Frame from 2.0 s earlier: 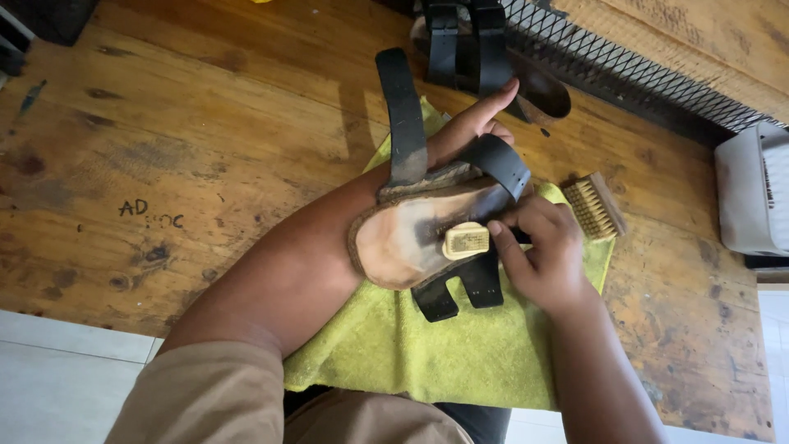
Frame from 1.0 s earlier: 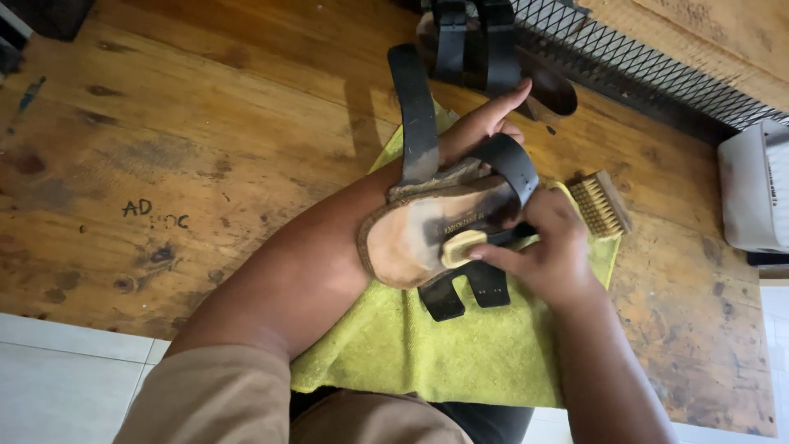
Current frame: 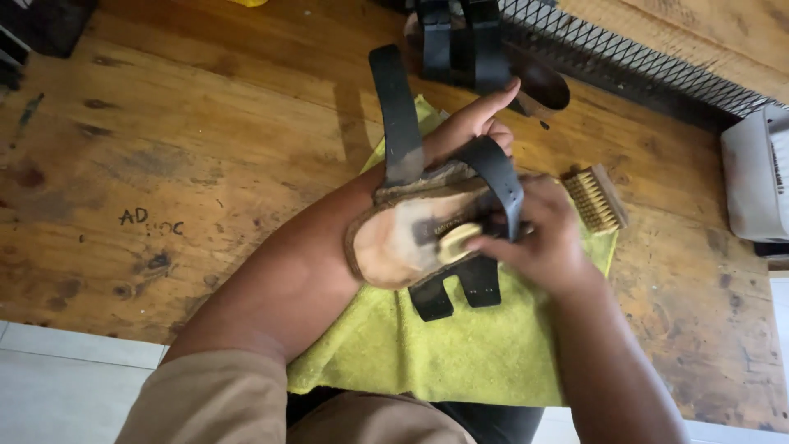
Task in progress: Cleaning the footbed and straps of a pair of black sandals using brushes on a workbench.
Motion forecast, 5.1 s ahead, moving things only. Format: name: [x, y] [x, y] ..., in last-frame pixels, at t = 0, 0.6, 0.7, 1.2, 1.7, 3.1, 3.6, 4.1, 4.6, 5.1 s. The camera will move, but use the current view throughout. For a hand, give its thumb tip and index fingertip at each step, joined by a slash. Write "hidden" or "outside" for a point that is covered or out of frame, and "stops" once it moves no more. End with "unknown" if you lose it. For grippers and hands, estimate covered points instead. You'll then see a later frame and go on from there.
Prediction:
small cream brush with black handle: [471, 239] [435, 258] [466, 242] [466, 236] [429, 263] [437, 255] [440, 254] [481, 230] [435, 259] [441, 256]
right hand: [469, 249]/[487, 220] [426, 269]/[452, 237] [460, 250]/[474, 223] [456, 246]/[464, 216] [424, 270]/[444, 248] [414, 263]/[448, 239] [425, 262]/[450, 242] [469, 232]/[505, 220] [412, 264]/[439, 239] [425, 268]/[455, 245]

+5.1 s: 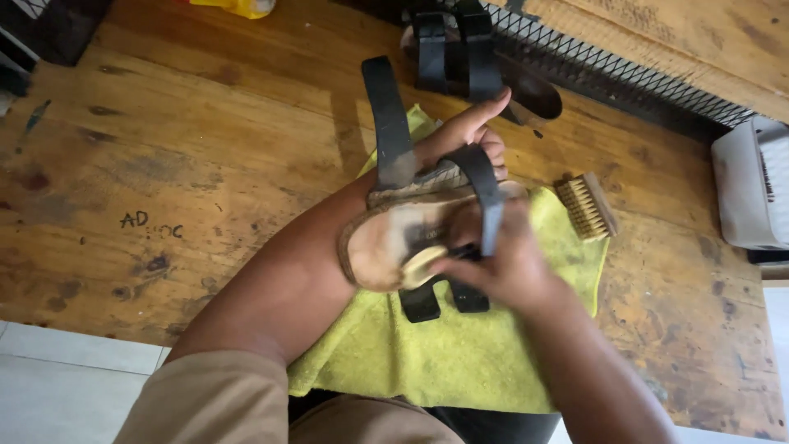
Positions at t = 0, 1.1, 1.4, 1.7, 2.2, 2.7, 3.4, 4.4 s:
small cream brush with black handle: [435, 261] [428, 267] [421, 272] [448, 246] [422, 270] [432, 262] [447, 249] [422, 268]
left hand: [510, 93]/[470, 154] [507, 92]/[464, 144] [496, 191]/[512, 98] [512, 90]/[470, 141] [517, 92]/[467, 152] [510, 92]/[469, 160] [522, 83]/[470, 149] [511, 88]/[466, 148]
right hand: [420, 273]/[449, 251] [422, 274]/[439, 247] [416, 278]/[440, 254] [443, 254]/[461, 228] [406, 277]/[442, 254] [419, 263]/[451, 242] [433, 255]/[461, 236] [405, 274]/[444, 256]

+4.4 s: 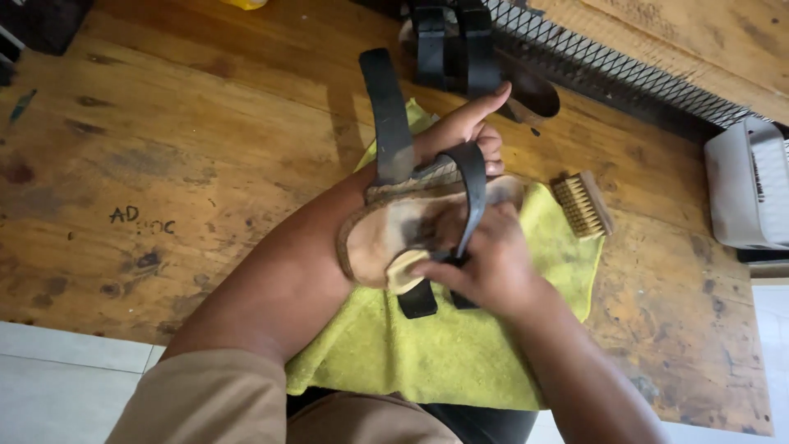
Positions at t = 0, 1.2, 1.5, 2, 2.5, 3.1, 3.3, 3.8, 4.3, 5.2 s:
black sandal with unbuckled straps: [429, 223] [430, 223] [427, 224] [428, 224] [433, 211] [457, 183] [456, 184] [464, 177] [471, 197] [449, 194]
small cream brush with black handle: [419, 268] [426, 266] [417, 271] [431, 268] [529, 215] [566, 166] [538, 206] [529, 226] [596, 191] [552, 185]
left hand: [510, 87]/[464, 147] [512, 87]/[464, 137] [507, 92]/[463, 139] [513, 89]/[468, 140] [471, 36]/[449, 105] outside/[428, 84] [366, 19]/[404, 101] [329, 41]/[380, 104] [441, 61]/[466, 64] [420, 117]/[418, 117]
right hand: [401, 273]/[441, 255] [419, 274]/[443, 251] [409, 283]/[423, 252] [425, 277]/[443, 249] [548, 200]/[542, 220] [531, 195]/[535, 202] [500, 217]/[515, 223] [481, 246]/[496, 237] [534, 209]/[543, 234] [575, 208]/[563, 193]

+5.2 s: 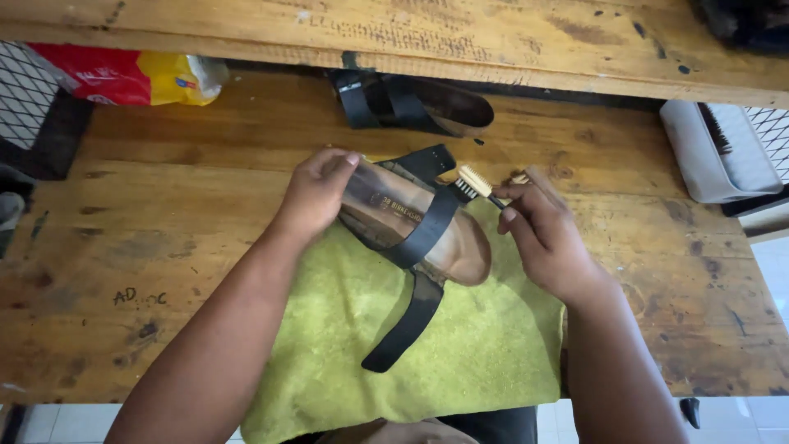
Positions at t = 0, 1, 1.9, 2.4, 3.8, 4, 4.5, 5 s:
small cream brush with black handle: [485, 191] [449, 212] [451, 216] [454, 214] [463, 217] [430, 210] [458, 215] [458, 217]
left hand: [359, 158]/[360, 157] [429, 259]/[414, 178] [427, 258]/[411, 191] [429, 259]/[409, 192] [428, 260]/[407, 194] [425, 260]/[407, 196] stops
right hand: [510, 208]/[496, 196] [468, 236]/[464, 224] [471, 244]/[464, 231] [470, 241]/[471, 228] [480, 239]/[482, 230] [441, 235]/[441, 227] [470, 236]/[475, 227] [468, 234]/[473, 225]

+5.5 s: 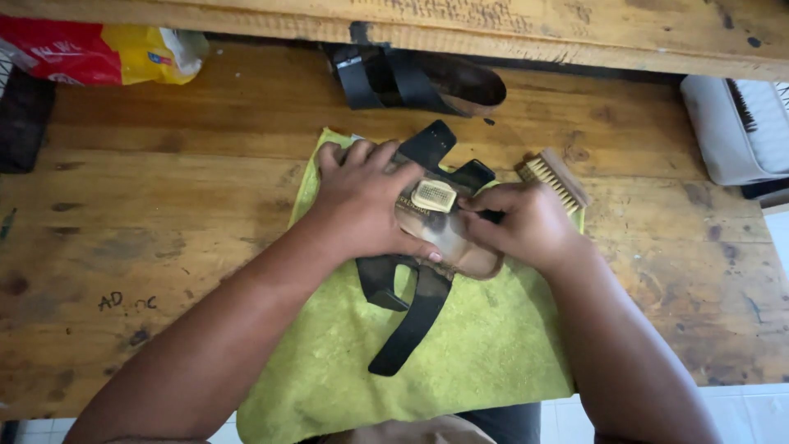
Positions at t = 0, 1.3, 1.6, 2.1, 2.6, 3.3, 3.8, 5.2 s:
small cream brush with black handle: [448, 200] [478, 207] [473, 204] [466, 205] [446, 200] [454, 203] [445, 199] [472, 206]
right hand: [461, 221]/[466, 209] [493, 225]/[498, 211] [485, 219]/[489, 208] [479, 224]/[481, 212] [458, 224]/[463, 211] [461, 225]/[467, 212] [458, 226]/[465, 210] [484, 226]/[489, 211]

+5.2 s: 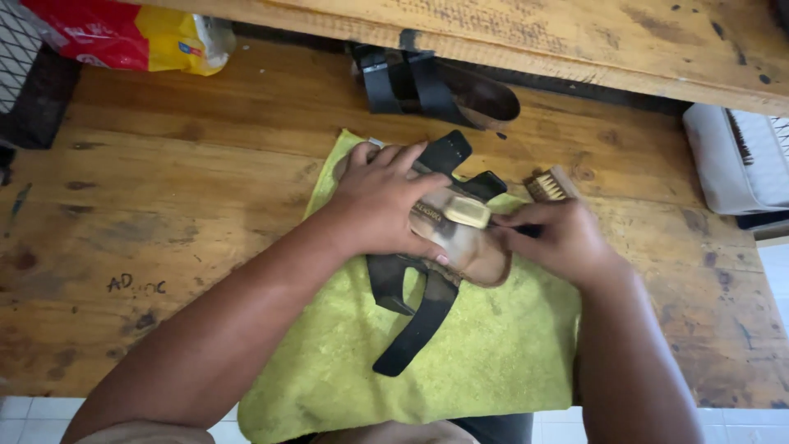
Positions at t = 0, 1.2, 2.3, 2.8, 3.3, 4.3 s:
small cream brush with black handle: [481, 216] [486, 216] [467, 210] [491, 221] [460, 208] [480, 217]
right hand: [491, 236]/[496, 222] [500, 235]/[503, 225] [478, 236]/[482, 220] [507, 236]/[511, 226] [468, 234]/[472, 217] [498, 240]/[494, 226]

